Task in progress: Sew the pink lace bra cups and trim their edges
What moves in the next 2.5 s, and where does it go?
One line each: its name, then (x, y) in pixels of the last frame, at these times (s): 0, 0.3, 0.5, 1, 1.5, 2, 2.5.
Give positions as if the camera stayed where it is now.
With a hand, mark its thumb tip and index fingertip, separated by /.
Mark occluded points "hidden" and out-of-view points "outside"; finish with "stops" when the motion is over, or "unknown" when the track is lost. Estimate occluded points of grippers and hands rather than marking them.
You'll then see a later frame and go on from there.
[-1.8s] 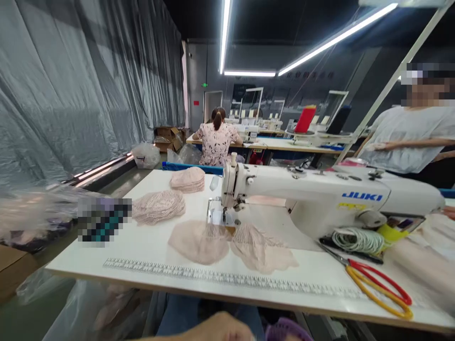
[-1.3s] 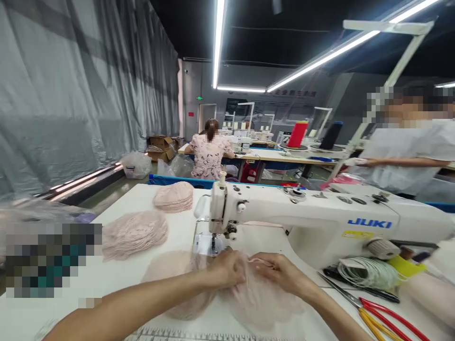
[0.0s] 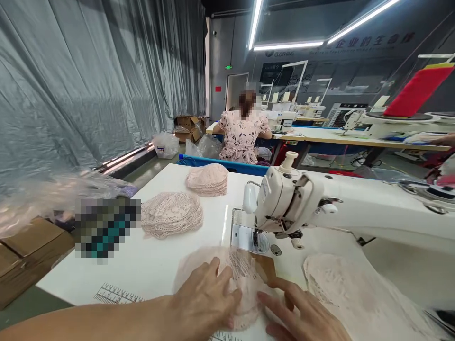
pink lace bra cup with mesh lining: (220, 284) (217, 296) (214, 295) (211, 284) stops
left hand: (232, 320)/(234, 298) (253, 277)/(239, 268) (244, 263)/(244, 250) (231, 243)/(232, 247) (237, 244)/(241, 250) (237, 253)/(237, 260) (241, 252)/(241, 257)

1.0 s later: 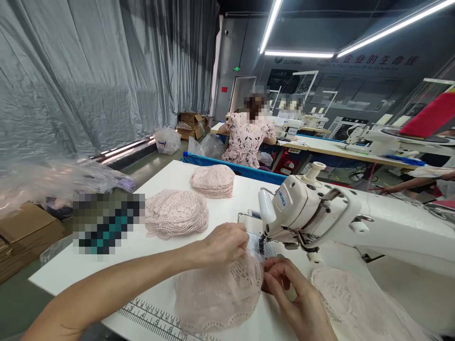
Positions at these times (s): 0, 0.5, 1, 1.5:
left hand: (240, 249)/(241, 254) (248, 252)/(252, 258) (246, 260)/(247, 268) (249, 259)/(250, 264)
right hand: (265, 271)/(270, 278) (261, 268)/(261, 273) unknown

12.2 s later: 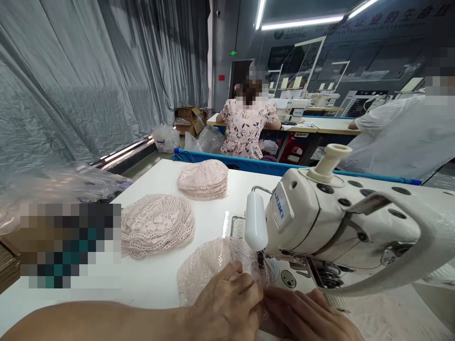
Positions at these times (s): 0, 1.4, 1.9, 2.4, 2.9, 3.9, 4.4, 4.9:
pink lace bra cup with mesh lining: (222, 275) (223, 257) (222, 246) outside outside (238, 331) (247, 324) (252, 287)
left hand: (267, 323)/(256, 309) (269, 319)/(254, 295) (260, 296)/(252, 260) outside/(249, 339) (231, 311)/(243, 329) (248, 290)/(249, 300) (250, 292)/(253, 292) (249, 260)/(252, 269)

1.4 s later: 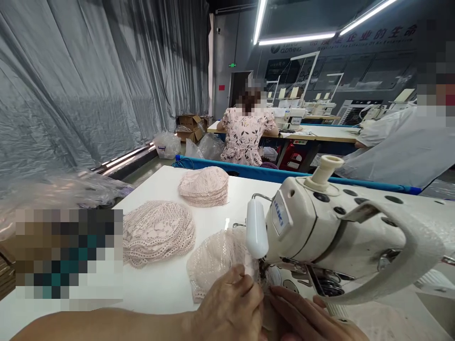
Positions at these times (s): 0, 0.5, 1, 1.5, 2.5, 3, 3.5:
pink lace bra cup with mesh lining: (224, 265) (223, 254) outside outside outside (249, 337) (254, 297)
left hand: (271, 333)/(256, 306) (262, 308)/(254, 269) outside (233, 322)/outside (249, 300)/(251, 311) (252, 302)/(255, 303) (251, 269)/(253, 278)

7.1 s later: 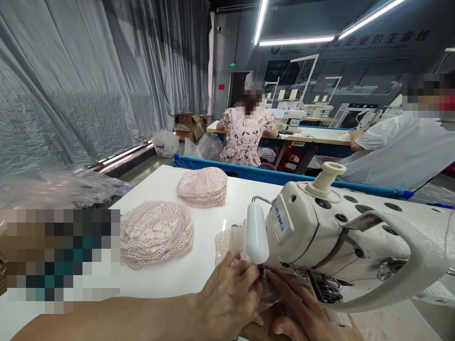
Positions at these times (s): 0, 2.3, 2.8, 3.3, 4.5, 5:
pink lace bra cup with mesh lining: (240, 258) (231, 244) outside hidden (203, 317) (205, 306)
left hand: (270, 317)/(261, 286) (248, 308)/(233, 268) outside unknown

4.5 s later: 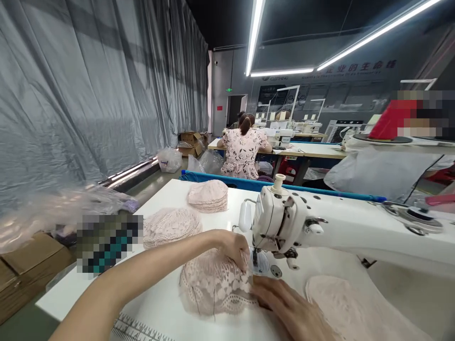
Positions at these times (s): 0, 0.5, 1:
pink lace bra cup with mesh lining: (215, 282) (217, 277) (218, 272)

